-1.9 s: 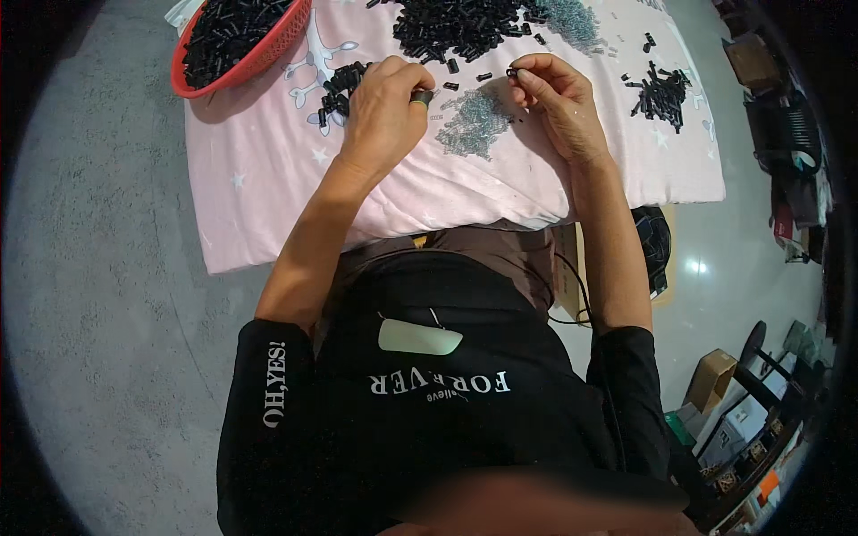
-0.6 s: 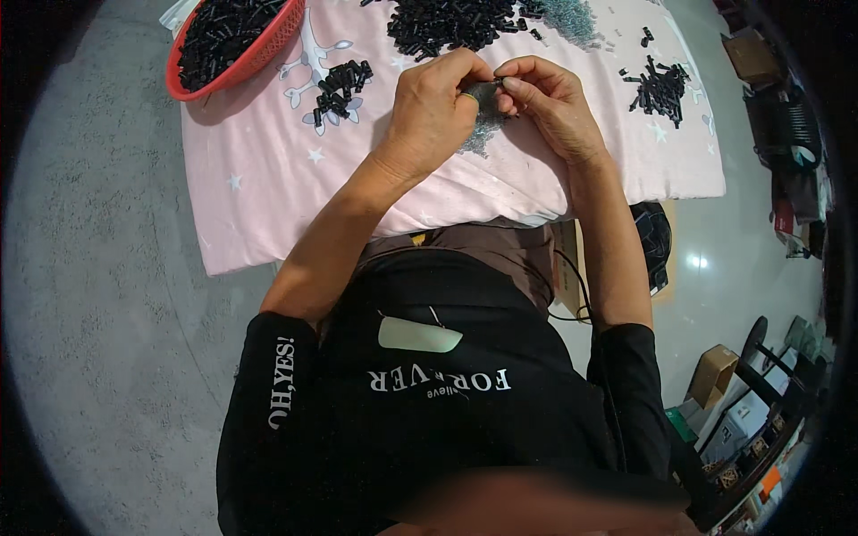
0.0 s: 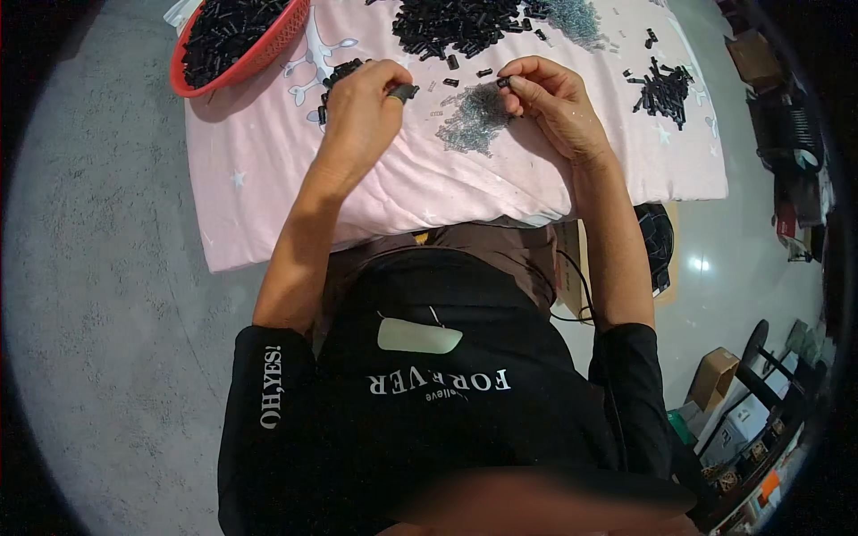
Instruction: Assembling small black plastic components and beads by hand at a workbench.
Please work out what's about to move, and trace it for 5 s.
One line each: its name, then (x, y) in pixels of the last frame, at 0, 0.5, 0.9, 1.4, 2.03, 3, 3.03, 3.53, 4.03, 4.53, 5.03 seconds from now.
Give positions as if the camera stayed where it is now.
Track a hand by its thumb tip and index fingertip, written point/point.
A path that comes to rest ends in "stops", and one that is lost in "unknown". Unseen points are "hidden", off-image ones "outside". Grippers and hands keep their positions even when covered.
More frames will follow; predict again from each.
small black plastic clip piece: (453, 62) (453, 62) (453, 62) (453, 62) (453, 62) (453, 62) (453, 62) (453, 62) (453, 62) (452, 62) (489, 69)
left hand: (394, 90)/(403, 77) (433, 96)/(449, 81) (464, 98)/(483, 85) (465, 100)/(489, 90) (474, 98)/(493, 92) (489, 101)/(520, 82) (490, 102)/(521, 81) (393, 65)/(400, 43) (344, 78)/(341, 63) (429, 68)/(457, 54) (453, 76)/(476, 59)
right hand: (513, 80)/(500, 74) (513, 80)/(499, 74) (514, 80)/(500, 74) (513, 82)/(499, 77) (514, 84)/(499, 79) (514, 90)/(504, 61) (515, 91)/(504, 61) (521, 78)/(509, 53) (519, 66)/(514, 56) (522, 66)/(515, 57) (510, 72)/(505, 62)

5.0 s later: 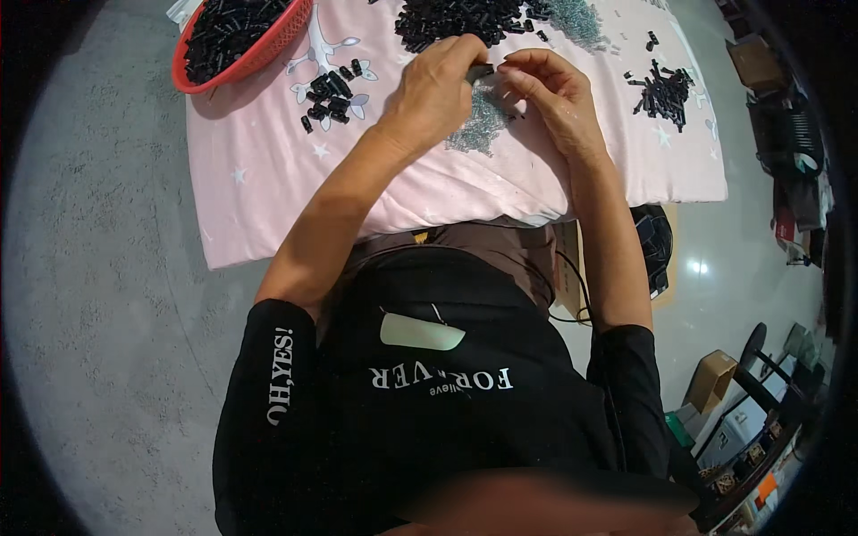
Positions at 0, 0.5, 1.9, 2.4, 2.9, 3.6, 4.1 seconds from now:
small black plastic clip piece: (491, 68) (507, 70) (507, 78) (507, 77) (510, 74) (544, 50) (529, 58)
small black plastic clip piece: (452, 81) (452, 81) hidden (454, 82) (486, 72) (505, 92) hidden
left hand: (455, 75)/(478, 58) (414, 68)/(438, 54) (469, 81)/(491, 66) (433, 84)/(457, 73) (461, 77)/(481, 68) (469, 88)/(494, 78) (487, 92)/(500, 80)
right hand: (511, 72)/(507, 61) (516, 72)/(507, 68) (515, 79)/(503, 73) (520, 74)/(506, 67) (523, 74)/(509, 68) (557, 53)/(548, 43) (541, 58)/(533, 51)

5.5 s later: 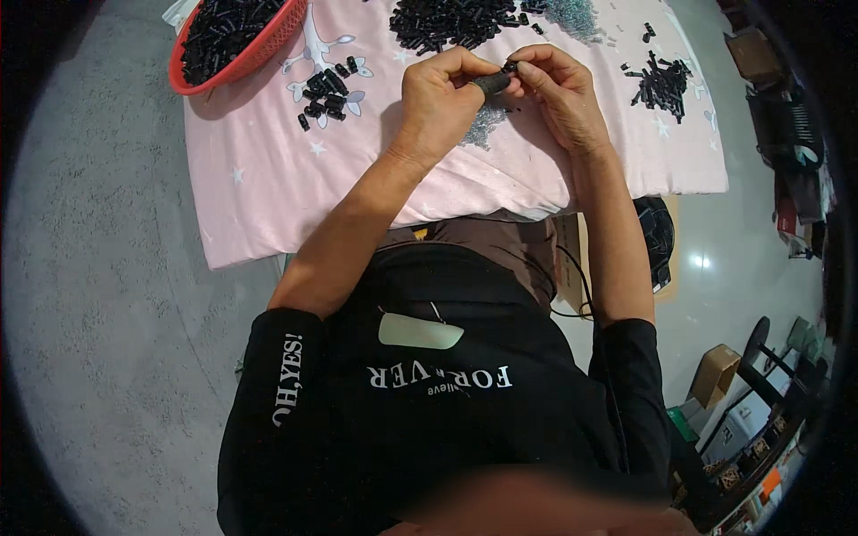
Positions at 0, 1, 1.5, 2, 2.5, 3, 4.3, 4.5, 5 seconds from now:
small black plastic clip piece: (511, 67) (507, 81) (511, 85) (514, 88) (515, 89) (504, 94) hidden hidden hidden
small black plastic clip piece: (504, 71) (506, 85) (510, 89) (512, 91) (514, 91) (502, 97) hidden hidden hidden
left hand: (489, 81)/(503, 71) (492, 95)/(504, 68) (494, 97)/(517, 76) (495, 97)/(518, 78) (502, 101)/(518, 78) (479, 102)/(508, 80) (424, 55)/(439, 42) (435, 65)/(453, 53) (454, 71)/(462, 62)
right hand: (522, 67)/(510, 58) (516, 70)/(504, 54) (515, 77)/(505, 57) (519, 84)/(511, 68) (522, 86)/(509, 59) (513, 93)/(497, 66) (527, 55)/(517, 45) (526, 54)/(512, 45) (520, 35)/(509, 31)

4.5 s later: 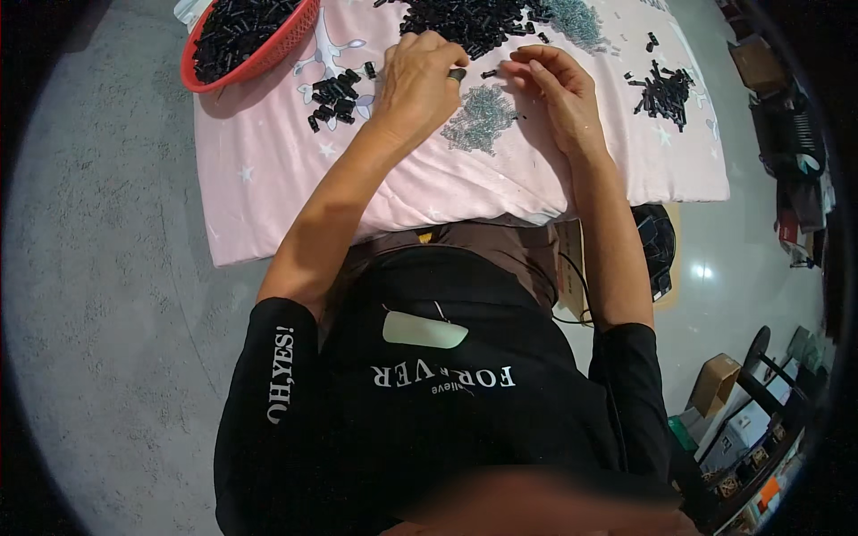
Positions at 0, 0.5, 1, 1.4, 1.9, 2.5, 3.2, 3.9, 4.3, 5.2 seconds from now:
small black plastic clip piece: (489, 74) (478, 74) (443, 74) (445, 77) hidden hidden hidden hidden hidden hidden
left hand: (443, 72)/(461, 61) (461, 78)/(469, 70) (426, 81)/(434, 70) (422, 79)/(439, 64) (488, 46)/(511, 27) (454, 40)/(477, 13) (442, 69)/(464, 55) (465, 68)/(483, 56) (475, 65)/(489, 51) (455, 60)/(474, 44)
right hand: (531, 63)/(518, 54) (526, 45)/(515, 40) (506, 58)/(495, 40) (511, 49)/(506, 43) (544, 36)/(535, 28) (518, 46)/(515, 18) (521, 44)/(513, 25) (541, 41)/(531, 28) (515, 44)/(504, 27) (507, 49)/(502, 37)

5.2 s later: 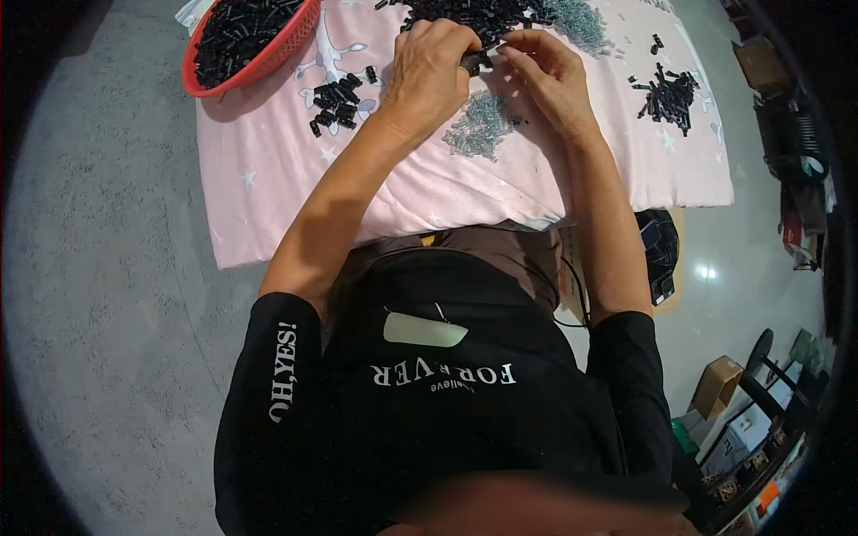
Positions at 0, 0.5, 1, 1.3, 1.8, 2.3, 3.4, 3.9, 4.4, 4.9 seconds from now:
small black plastic clip piece: (492, 51) (493, 58) (489, 60) (491, 58) (486, 70) (496, 58) (488, 65) (480, 71) stops
left hand: (456, 63)/(475, 47) (440, 81)/(458, 67) (426, 108)/(442, 97) (432, 105)/(447, 95) (431, 104)/(452, 86) (424, 97)/(442, 81) (420, 109)/(431, 92) (451, 89)/(459, 72) (456, 90)/(458, 78) (459, 89)/(467, 76)
right hand: (508, 52)/(504, 39) (502, 57)/(492, 52) (503, 59)/(489, 53) (505, 55)/(492, 49) (495, 66)/(479, 65) (508, 56)/(496, 51) (495, 69)/(483, 62) (490, 74)/(482, 68) stops

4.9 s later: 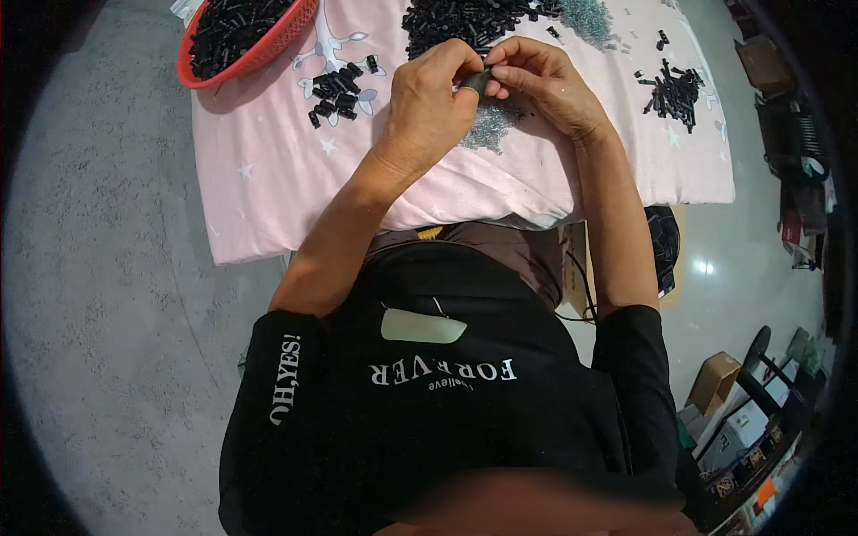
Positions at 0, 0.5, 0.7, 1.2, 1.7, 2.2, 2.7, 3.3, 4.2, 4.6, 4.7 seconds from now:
small black plastic clip piece: hidden (460, 75) (462, 76) (466, 71) (471, 65) (482, 72) (483, 76) stops
left hand: (467, 80)/(474, 66) (418, 80)/(432, 67) (438, 80)/(455, 68) (439, 84)/(463, 64) (459, 77)/(469, 63) (468, 87)/(473, 70) (454, 92)/(473, 77) (454, 95)/(481, 77) (457, 94)/(477, 74) (452, 97)/(479, 81) (450, 97)/(480, 81)
right hand: (496, 71)/(485, 63) (511, 54)/(499, 47) (510, 55)/(499, 47) (507, 56)/(496, 51) (506, 60)/(494, 56) (502, 63)/(491, 61) (501, 67)/(490, 64) (502, 66)/(492, 63) (502, 65)/(491, 62) (499, 69)/(487, 68) (499, 71)/(486, 70)

